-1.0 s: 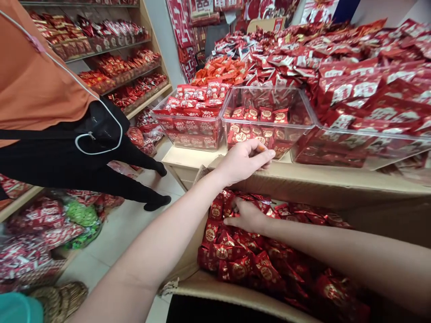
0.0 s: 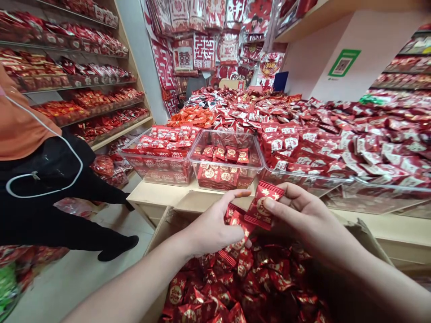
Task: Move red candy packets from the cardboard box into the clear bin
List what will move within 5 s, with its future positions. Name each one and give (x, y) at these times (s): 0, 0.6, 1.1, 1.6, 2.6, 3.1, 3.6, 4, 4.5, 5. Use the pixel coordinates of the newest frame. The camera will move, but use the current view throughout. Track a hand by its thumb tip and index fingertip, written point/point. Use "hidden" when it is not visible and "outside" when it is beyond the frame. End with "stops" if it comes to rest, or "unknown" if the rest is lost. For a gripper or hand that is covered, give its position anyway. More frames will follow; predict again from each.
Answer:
red and gold candy packet: (263, 205) (257, 235) (221, 156) (214, 158) (218, 162) hidden hidden hidden hidden hidden
red and gold candy packet: (237, 223) (230, 215) (215, 196) (216, 200) (217, 200) (213, 211) (215, 194) (226, 186) (224, 183) (220, 169)
red and gold candy packet: (232, 250) (218, 234) (209, 224) hidden hidden hidden (201, 187) (203, 196) (208, 190) (212, 193)
left hand: (252, 233)/(253, 194) (248, 226)/(244, 202) (232, 201)/(229, 192) (231, 206)/(231, 196) (231, 204)/(231, 196) (225, 195)/(225, 187) (213, 176)/(213, 171) (203, 171)/(217, 175) (225, 190)/(218, 174) (228, 192)/(226, 190)
right hand: (266, 204)/(268, 201) (261, 240)/(247, 225) (213, 150)/(220, 147) (209, 161)/(207, 156) (218, 172)/(218, 176) (215, 168)/(218, 170) (213, 188)/(225, 188) (232, 194)/(228, 191) (227, 194)/(230, 189) unknown

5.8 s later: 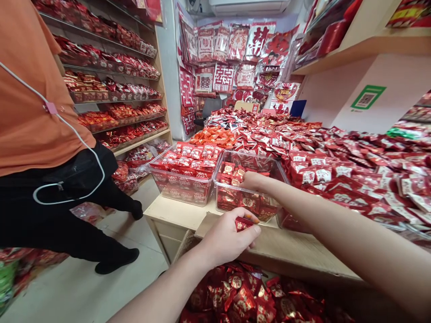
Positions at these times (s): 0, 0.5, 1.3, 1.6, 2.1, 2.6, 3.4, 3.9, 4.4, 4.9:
red and gold candy packet: (242, 223) (243, 224) (239, 233) (256, 218) (254, 191) (254, 179) hidden hidden hidden hidden
red and gold candy packet: hidden hidden hidden hidden hidden hidden hidden (255, 293) (275, 288) (295, 273)
left hand: (260, 228)/(258, 224) (262, 229)/(258, 225) (237, 200)/(246, 197) (266, 223)/(268, 225) (268, 237)/(268, 230) (269, 240)/(271, 234) unknown
right hand: (238, 188)/(242, 187) (230, 193)/(230, 192) (246, 224)/(244, 222) (269, 214)/(268, 217) unknown

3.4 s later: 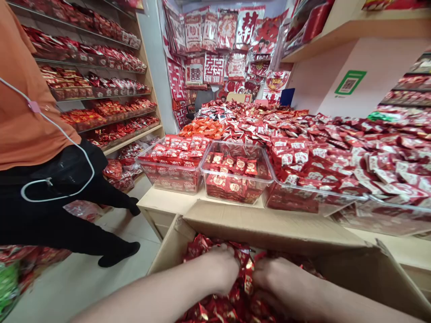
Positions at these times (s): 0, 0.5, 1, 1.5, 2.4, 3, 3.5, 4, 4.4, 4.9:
red and gold candy packet: hidden (241, 265) (254, 257) (264, 239) (251, 155) (244, 162) (239, 166) (233, 167) (241, 166) hidden
right hand: (261, 286)/(261, 288) (269, 284)/(262, 272) (264, 300)/(255, 279) (278, 240)/(279, 248) (256, 157)/(252, 157) unknown

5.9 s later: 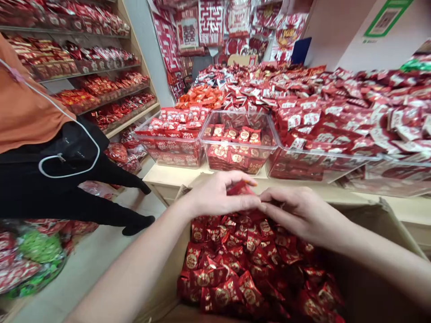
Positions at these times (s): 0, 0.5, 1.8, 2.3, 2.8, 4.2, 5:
red and gold candy packet: (241, 190) (257, 185) hidden hidden hidden hidden hidden
left hand: (257, 198)/(258, 188) (253, 179)/(259, 162) (226, 177)/(228, 174) (227, 180)/(230, 175) (228, 180)/(229, 175) (224, 178)/(225, 173) (236, 208)/(237, 191)
right hand: (262, 208)/(259, 213) (271, 186)/(272, 176) unknown

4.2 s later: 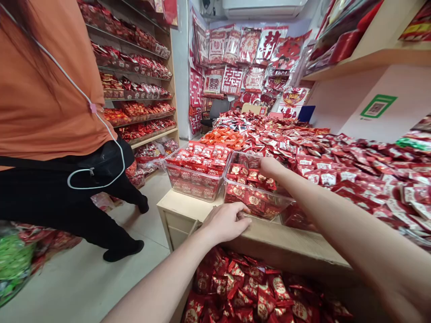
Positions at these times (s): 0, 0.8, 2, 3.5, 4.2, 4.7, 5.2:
red and gold candy packet: hidden hidden (272, 297) (281, 237) (299, 246) (268, 179) (262, 179)
red and gold candy packet: hidden hidden hidden (270, 263) (276, 274) (261, 259) (259, 260)
left hand: (250, 220)/(249, 214) (261, 259)/(260, 236) (265, 257)/(244, 246) (293, 246)/(286, 243) (296, 263)/(291, 268) (280, 269)/(280, 263) (277, 274)/(276, 262)
right hand: (259, 168)/(258, 169) (302, 269)/(289, 246) (278, 316)/(271, 303) (298, 254)/(293, 253) (303, 250)/(297, 242) (267, 182)/(266, 182) (263, 197)/(263, 194)

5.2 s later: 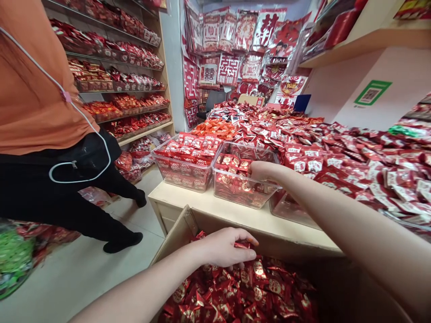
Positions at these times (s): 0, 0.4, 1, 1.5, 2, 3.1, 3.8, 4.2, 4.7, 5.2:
red and gold candy packet: (242, 245) (241, 243) (241, 240) (245, 243) (248, 230) (242, 207) (258, 164) (229, 161) (223, 161) (222, 163)
left hand: (257, 256)/(259, 247) (255, 254)/(257, 245) (256, 251)/(260, 243) (249, 251)/(257, 228) (250, 231)/(252, 212) (245, 213)/(235, 192) (224, 199)/(224, 193) (225, 211)/(228, 208) stops
right hand: (251, 187)/(251, 184) (251, 189)/(251, 184) (233, 179)/(225, 175) (233, 171)/(229, 168) (255, 224)/(257, 226) (266, 208)/(257, 198) (259, 176)/(265, 172) (224, 164)/(229, 163) (220, 171)/(223, 165) (221, 172)/(223, 168)

